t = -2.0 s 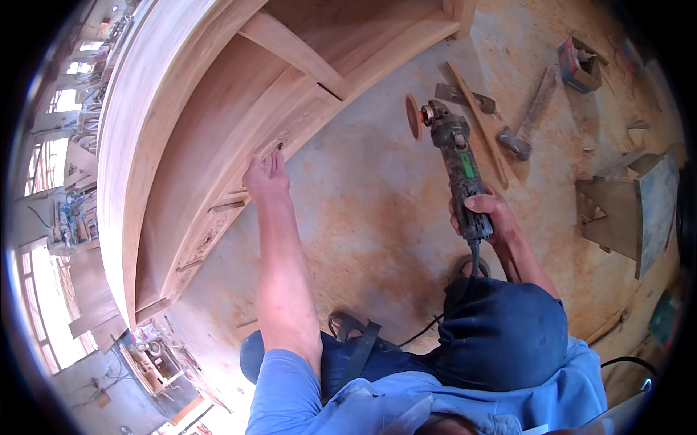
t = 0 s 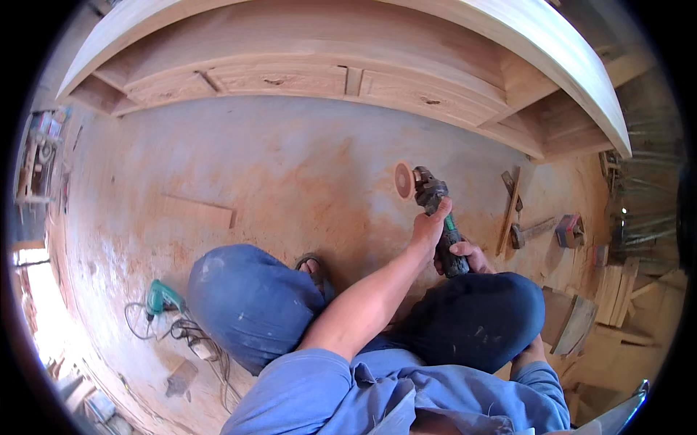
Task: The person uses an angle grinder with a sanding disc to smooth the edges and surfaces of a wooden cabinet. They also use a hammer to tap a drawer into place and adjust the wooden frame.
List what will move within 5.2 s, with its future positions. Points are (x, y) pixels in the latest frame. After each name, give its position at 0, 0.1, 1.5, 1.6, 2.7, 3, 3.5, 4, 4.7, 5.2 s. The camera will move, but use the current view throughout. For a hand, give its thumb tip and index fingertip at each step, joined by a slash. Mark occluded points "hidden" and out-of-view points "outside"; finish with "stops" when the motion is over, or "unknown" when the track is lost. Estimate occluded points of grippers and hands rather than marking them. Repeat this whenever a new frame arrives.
dark grey angle grinder: (442, 221) (443, 221) (390, 204) (386, 205) hidden hidden hidden hidden hidden hidden
worn sanding disc: (402, 181) (403, 179) (404, 165) (402, 164) hidden hidden hidden hidden hidden hidden
left hand: (451, 200)/(447, 217) (448, 200)/(445, 217) (403, 203)/(387, 192) (398, 204)/(382, 191) (618, 275)/(615, 269) (615, 314)/(615, 308) (605, 377)/(602, 369) (584, 423)/(583, 419) outside outside
right hand: (457, 249)/(439, 243) (455, 249)/(437, 243) (558, 329)/(560, 316) (555, 331)/(562, 314) outside outside outside unknown

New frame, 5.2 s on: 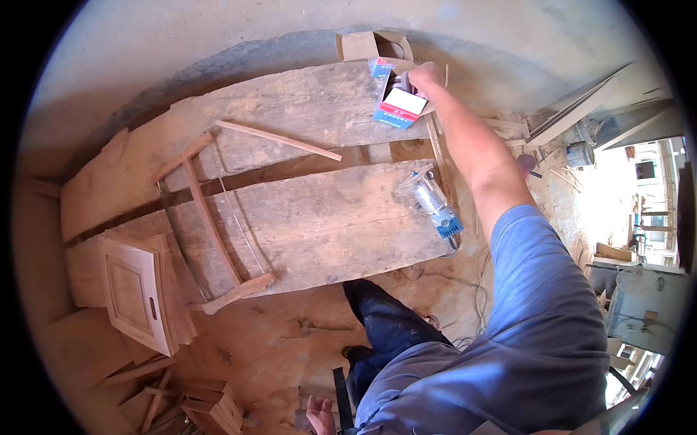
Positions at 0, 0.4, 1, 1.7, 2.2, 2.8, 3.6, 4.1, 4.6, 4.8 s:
new maroon sanding disc: hidden hidden (401, 81) (386, 221) (371, 313) outside outside (402, 419) stops
left hand: (325, 401)/(314, 395) (342, 402)/(336, 397) (338, 398)/(331, 392) (350, 390)/(348, 390) (404, 387)/(395, 384) (452, 407)/(452, 403) (450, 419)/(449, 414) (413, 401)/(419, 401) (411, 400)/(416, 400) (410, 397)/(414, 398)
right hand: (409, 74)/(411, 77) (405, 82)/(412, 86) (402, 84)/(406, 87) (416, 61)/(420, 60) (378, 292)/(376, 292) outside outside (407, 415)/(405, 411) (412, 414)/(411, 412) (432, 416)/(431, 415)

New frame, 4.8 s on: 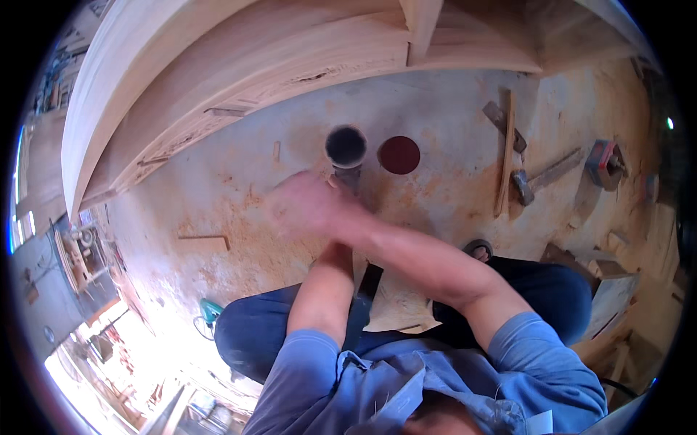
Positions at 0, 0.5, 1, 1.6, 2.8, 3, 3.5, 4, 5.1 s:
dark grey angle grinder: (345, 177) (319, 179) (326, 182) (326, 182) (326, 182) (323, 187) (330, 176) (349, 193) (411, 163)
worn sanding disc: (370, 182) (430, 263) stops
new maroon sanding disc: (399, 154) (394, 157) (378, 150) (300, 154) (311, 149) (310, 147) (305, 143) (323, 142) (437, 100)
left hand: (361, 188)/(342, 175) (332, 186)/(312, 179) (338, 187)/(319, 182) (338, 190)/(319, 183) (340, 189)/(319, 182) (342, 186)/(323, 181) (343, 185)/(336, 183) (355, 198)/(358, 188) (281, 142)/(287, 144)
right hand: (289, 207)/(297, 205) (412, 157)/(417, 139) (393, 147)/(398, 135) (328, 140)/(335, 144) (295, 117)/(314, 112) (277, 153)/(267, 123) (348, 190)/(362, 175) (341, 227)/(329, 207) (392, 188)/(378, 168)

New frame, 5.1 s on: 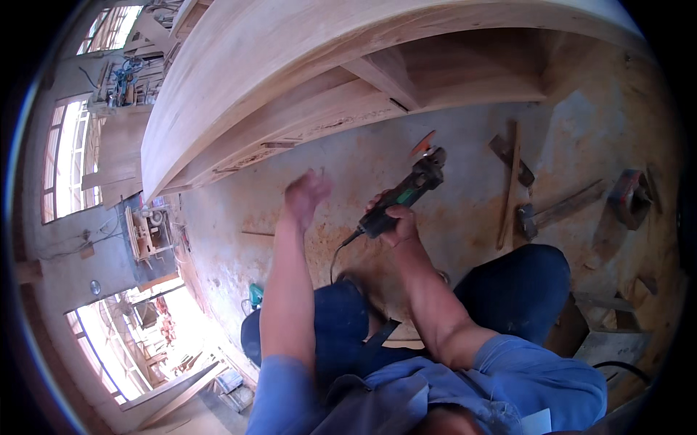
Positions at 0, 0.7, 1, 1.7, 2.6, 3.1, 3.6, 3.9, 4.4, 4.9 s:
dark grey angle grinder: (405, 194) (464, 215) (464, 224) (453, 214) (300, 204) (338, 195) (330, 197) (368, 194) (362, 196) (346, 195)
new maroon sanding disc: (423, 142) (495, 166) (493, 173) (456, 159) (267, 176) (306, 156) (326, 149) (348, 142) (373, 145) (348, 147)
carved wooden drawer: (335, 123) (339, 124) (336, 123) (328, 152) stops
left hand: (311, 171)/(319, 172) (326, 111)/(330, 110) (329, 111)/(330, 113) (379, 175)/(380, 173) (302, 193)/(314, 189) (344, 185)/(355, 185) (340, 189)/(350, 189) (376, 190)/(386, 189) (375, 192)/(385, 192) (360, 191)/(371, 191)
right hand: (390, 213)/(383, 195) (450, 227)/(451, 204) (447, 239)/(451, 217) (435, 233)/(437, 219) (293, 234)/(308, 207) (328, 226)/(344, 204) (323, 233)/(341, 204) (344, 234)/(368, 204) (344, 236)/(366, 206) (333, 235)/(355, 206)

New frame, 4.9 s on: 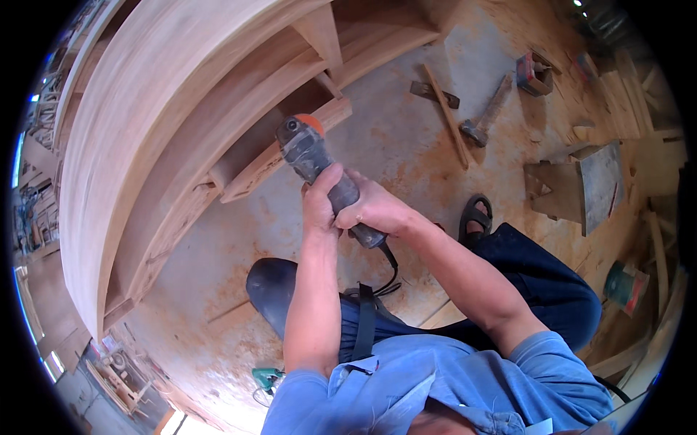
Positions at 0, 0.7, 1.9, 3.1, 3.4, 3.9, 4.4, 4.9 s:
dark grey angle grinder: (327, 177) (263, 219) (331, 177) (366, 156) (349, 164) (306, 192) (273, 217) (278, 212)
new maroon sanding disc: (308, 125) (216, 204) (278, 146) (322, 115) (303, 124) (255, 165) (224, 202) (230, 189)
left hand: (341, 163)/(346, 163) (267, 202)/(275, 200) (341, 162)/(346, 164) (373, 146)/(376, 147) (364, 150)/(366, 152) (313, 174)/(319, 175) (272, 201)/(281, 198) (282, 196)/(290, 194)
right hand: (342, 219)/(338, 187) (278, 252)/(277, 223) (339, 220)/(339, 189) (365, 199)/(366, 171) (358, 206)/(356, 179) (315, 229)/(316, 204) (284, 252)/(284, 220) (287, 250)/(289, 216)

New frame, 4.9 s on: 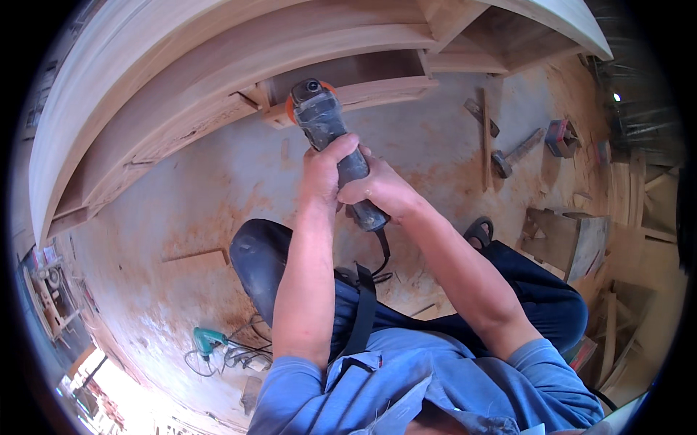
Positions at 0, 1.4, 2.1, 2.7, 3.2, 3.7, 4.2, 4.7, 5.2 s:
dark grey angle grinder: (338, 152) (307, 184) (227, 274) (219, 259) (203, 277) (201, 270) (204, 278) (208, 292) (217, 269)
new maroon sanding disc: (294, 105) (236, 126) (142, 262) (140, 264) (146, 282) (151, 283) (153, 291) (153, 305) (157, 286)
carved wooden drawer: (351, 98) (351, 98) (343, 72) (337, 73) (335, 72) (346, 68) (347, 68) (338, 74) (337, 65)
left hand: (351, 138)/(353, 141) (310, 165)/(322, 171) (207, 257)/(228, 250) (194, 235)/(207, 232) (182, 256)/(192, 254) (182, 256)/(191, 254) (183, 260)/(191, 262) (187, 269)/(194, 268) (197, 254)/(204, 250)
right hand: (341, 194)/(342, 163) (374, 136)/(360, 134) (335, 72)/(346, 73) (342, 62)/(348, 60) (328, 74)/(335, 62) (327, 76)/(332, 62) (331, 74)/(337, 66) (345, 68)/(347, 64) (352, 53)/(351, 44)

